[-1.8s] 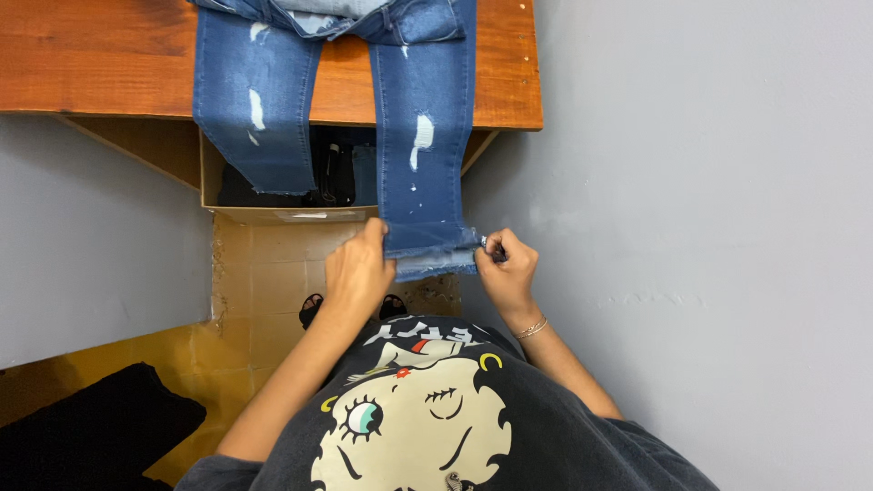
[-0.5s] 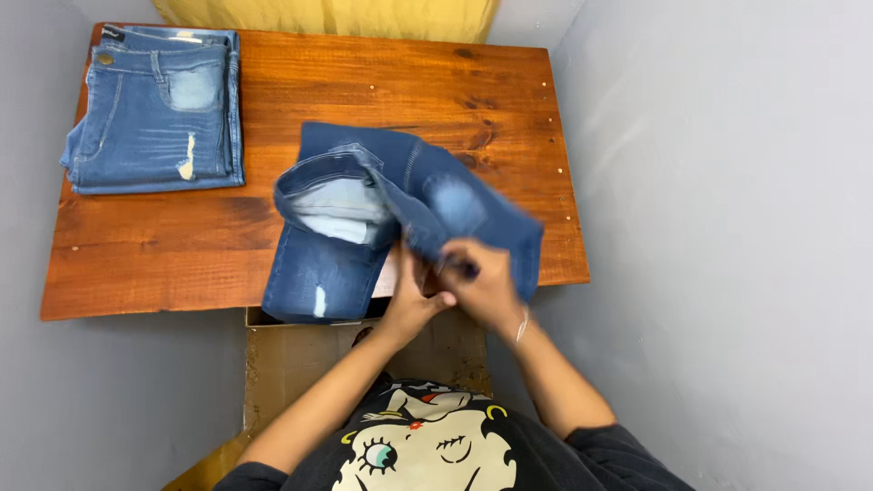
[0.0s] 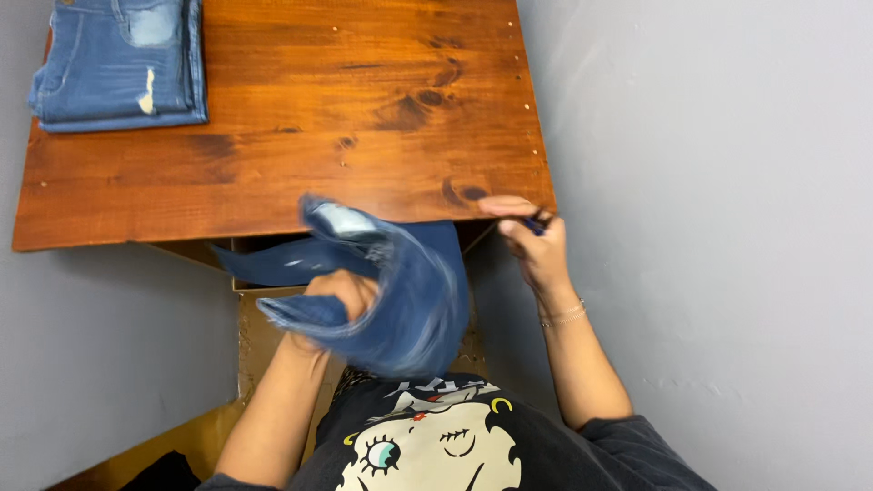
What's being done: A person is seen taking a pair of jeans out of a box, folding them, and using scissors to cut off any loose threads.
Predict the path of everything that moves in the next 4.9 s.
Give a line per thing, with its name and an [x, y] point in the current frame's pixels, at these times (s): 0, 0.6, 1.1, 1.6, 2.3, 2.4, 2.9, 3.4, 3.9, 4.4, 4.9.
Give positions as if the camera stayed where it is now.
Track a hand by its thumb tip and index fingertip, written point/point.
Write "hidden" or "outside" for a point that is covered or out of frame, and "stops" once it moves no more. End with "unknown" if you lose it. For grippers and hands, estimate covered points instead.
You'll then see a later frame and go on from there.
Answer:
dark blue ripped jeans: [389, 293] [370, 240] [403, 221] [412, 250] [440, 243] [458, 244] [466, 242] [471, 242] [468, 241] [474, 243] [487, 236]
blue thread snips: [532, 224] [566, 200] [668, 181] [652, 222] [543, 192] [524, 191] [493, 181] [480, 177] [478, 175] [499, 174] [612, 333]
left hand: [323, 343]/[353, 334] [181, 217]/[183, 197] [156, 193]/[167, 204] [180, 191]/[178, 206] [351, 181]/[351, 164] [401, 178]/[407, 169] [476, 170]/[471, 167] [475, 159]/[474, 162] [480, 157]/[478, 160] [482, 161]/[481, 171] [523, 271]/[519, 270]
right hand: [498, 228]/[492, 219] [540, 208]/[542, 204] [652, 164]/[636, 168] [646, 199]/[621, 222] [538, 191]/[544, 183] [512, 184]/[511, 178] [488, 175]/[475, 185] [481, 182]/[485, 185] [482, 184]/[487, 187] [486, 168]/[486, 167] [608, 354]/[609, 362]

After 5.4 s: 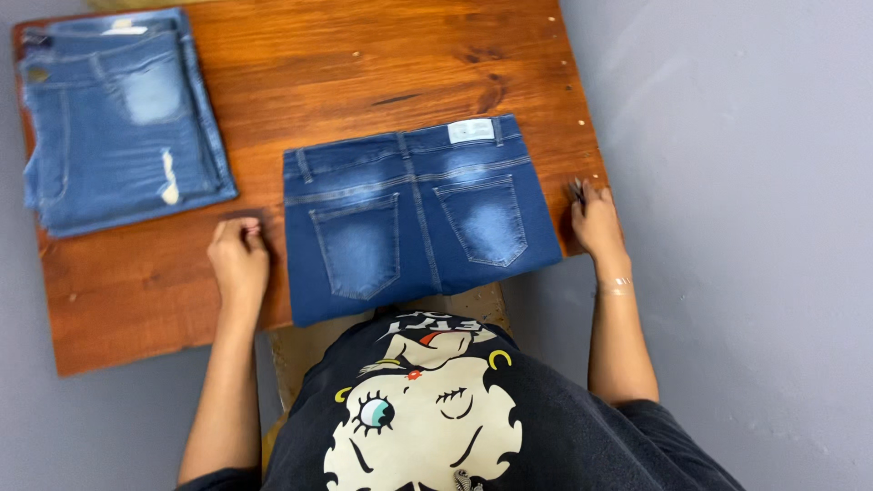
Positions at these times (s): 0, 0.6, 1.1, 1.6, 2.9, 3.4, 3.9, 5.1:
dark blue ripped jeans: [420, 218] [404, 207] [390, 197] [336, 226] [441, 215] [354, 207] [333, 222] [326, 210]
blue thread snips: [577, 194] [528, 140] hidden hidden hidden [506, 161] stops
left hand: [255, 234]/[257, 224] [308, 186]/[286, 172] [237, 181]/[230, 146] [105, 181]/[75, 198] [373, 184]/[343, 135] [258, 243]/[246, 221] [314, 218]/[314, 228] [299, 211]/[309, 220]
right hand: [571, 202]/[583, 179] [522, 147]/[542, 121] [499, 139]/[489, 117] [489, 50]/[466, 34] [542, 136]/[542, 47] [433, 29]/[488, 11] [396, 40]/[460, 15] [386, 94]/[409, 52]

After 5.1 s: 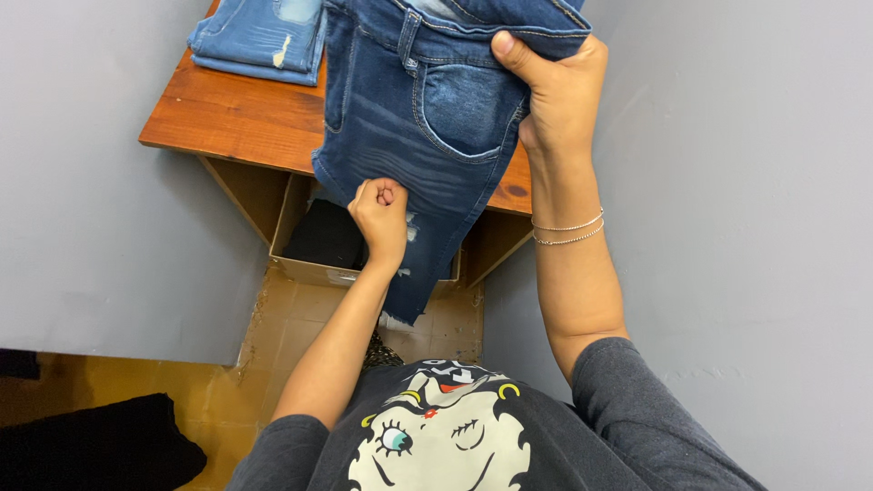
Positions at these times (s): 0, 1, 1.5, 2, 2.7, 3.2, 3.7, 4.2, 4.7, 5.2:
dark blue ripped jeans: [423, 143] [616, 272] [509, 272] [425, 159] [435, 204] [429, 208] [435, 215] [433, 233] stops
blue thread snips: [558, 157] [558, 157] [558, 157] [558, 157] [558, 157] [558, 157] [558, 157] [570, 219] stops
left hand: [392, 193]/[397, 200] [364, 260]/[366, 267] [179, 164]/[168, 155] outside [422, 240]/[450, 236] [422, 265]/[439, 273] [465, 234]/[472, 230] [472, 240]/[473, 238] [378, 300]/[392, 289] [402, 314]/[436, 302]
right hand: [489, 44]/[509, 28] [738, 143]/[743, 107] [805, 171]/[772, 174] [551, 97]/[581, 100] [471, 295]/[472, 295] [474, 285]/[477, 279] [494, 320]/[481, 315] [569, 240]/[573, 229] [518, 332]/[463, 297] [506, 322]/[461, 285]

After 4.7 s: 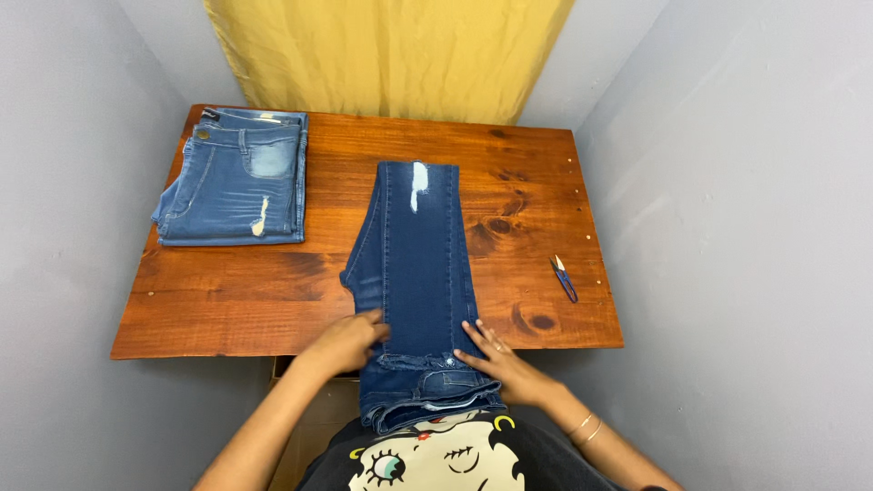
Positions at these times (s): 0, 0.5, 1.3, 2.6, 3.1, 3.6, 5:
dark blue ripped jeans: [420, 284] [414, 290] [417, 240] [426, 287] [417, 286] [414, 288] [389, 282]
blue thread snips: [563, 278] [563, 278] [563, 278] [563, 278] [524, 250] [357, 224] [477, 226]
left hand: [367, 364]/[380, 350] [394, 382]/[427, 363] [379, 236]/[397, 242] [391, 291]/[374, 283] [390, 247]/[379, 231] [392, 250]/[376, 223] [348, 315]/[318, 302]
right hand: [512, 382]/[454, 357] [499, 372]/[453, 352] [446, 196]/[444, 207] [470, 300]/[488, 281] [529, 268]/[533, 265] [376, 247]/[374, 238] [468, 248]/[479, 230]

